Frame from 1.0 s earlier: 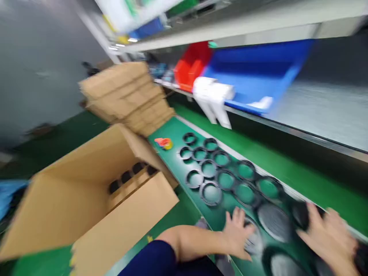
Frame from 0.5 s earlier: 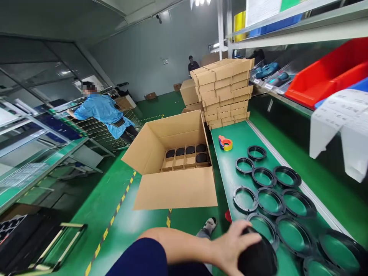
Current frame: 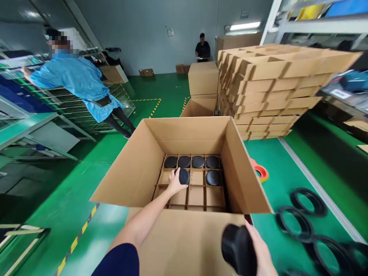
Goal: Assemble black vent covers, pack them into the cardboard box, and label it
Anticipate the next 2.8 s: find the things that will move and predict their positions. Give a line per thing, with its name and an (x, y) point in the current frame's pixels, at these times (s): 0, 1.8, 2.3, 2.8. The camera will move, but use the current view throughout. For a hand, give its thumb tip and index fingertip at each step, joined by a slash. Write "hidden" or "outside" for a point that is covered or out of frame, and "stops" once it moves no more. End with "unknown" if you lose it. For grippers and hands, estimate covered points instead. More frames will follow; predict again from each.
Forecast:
black round vent cover: (238, 248) hidden (200, 177) (200, 177)
black round vent cover: hidden hidden outside (183, 191)

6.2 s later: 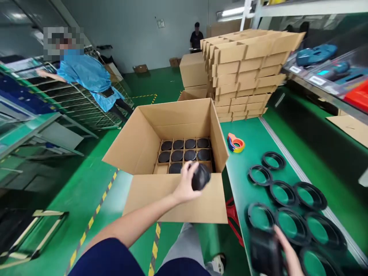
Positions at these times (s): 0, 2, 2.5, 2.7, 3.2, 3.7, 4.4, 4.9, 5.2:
right hand: (243, 247)/(258, 214) (228, 210)/(229, 202) unknown

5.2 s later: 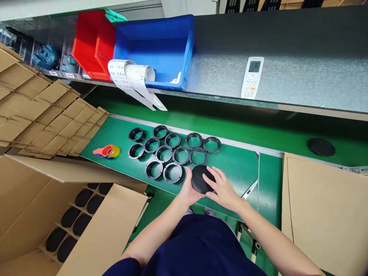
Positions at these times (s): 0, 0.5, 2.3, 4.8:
black round vent grille: (202, 179) (211, 147) (127, 216) hidden
black plastic ring: (212, 145) (210, 148) (110, 230) hidden
flat cardboard sheet: (329, 215) (329, 215) hidden outside
left hand: (188, 168)/(208, 171) (179, 166)/(191, 168) (84, 252)/(70, 229) (295, 249)/(277, 226)
right hand: (206, 194)/(202, 176) (205, 157)/(208, 137) (93, 228)/(101, 218) (316, 275)/(304, 265)

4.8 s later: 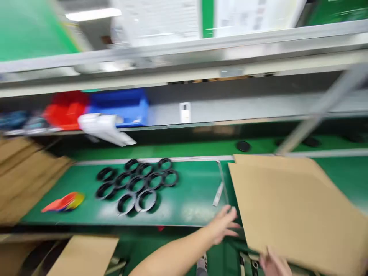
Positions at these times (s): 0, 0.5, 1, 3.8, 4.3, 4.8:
flat cardboard sheet: (296, 211) (175, 190) outside stops
left hand: (236, 215)/(233, 210) (126, 273)/(140, 252) unknown

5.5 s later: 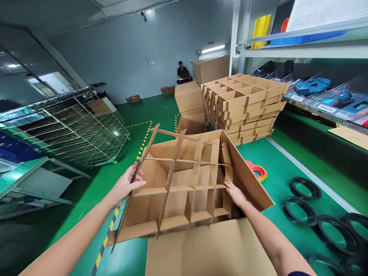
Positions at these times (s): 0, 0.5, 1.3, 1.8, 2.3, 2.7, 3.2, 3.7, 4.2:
cardboard divider grid: (175, 184) (186, 180) (196, 191) (199, 190) (198, 191) (198, 194) (197, 189) stops
left hand: (147, 181)/(142, 165) (160, 175)/(153, 165) (168, 189)/(165, 186) (170, 206)/(164, 201) (169, 208)/(166, 198) (189, 171)/(192, 166) (189, 168)/(193, 168) (198, 167)/(200, 163) (210, 163)/(211, 162)
right hand: (229, 190)/(222, 185) (231, 191)/(225, 188) (228, 192)/(224, 193) (200, 224)/(193, 215) (206, 191)/(205, 187) (223, 171)/(225, 167) (225, 170)/(226, 172) (226, 172)/(225, 172) (226, 171)/(224, 164)

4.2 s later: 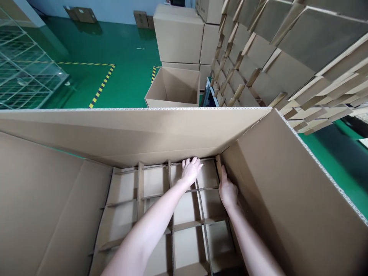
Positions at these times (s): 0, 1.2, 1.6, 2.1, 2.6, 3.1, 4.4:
cardboard divider grid: (171, 213) (171, 220) (171, 218) (169, 214) (168, 218) (169, 216) (171, 222)
left hand: (200, 165)/(201, 161) (188, 165)/(192, 165) (188, 167)/(191, 162) (201, 192)/(202, 178) (203, 186)/(203, 176) (208, 163)/(209, 164) (186, 169)/(190, 163)
right hand: (225, 182)/(224, 169) (201, 188)/(202, 175) (196, 194)/(199, 179) (240, 226)/(239, 225) unknown

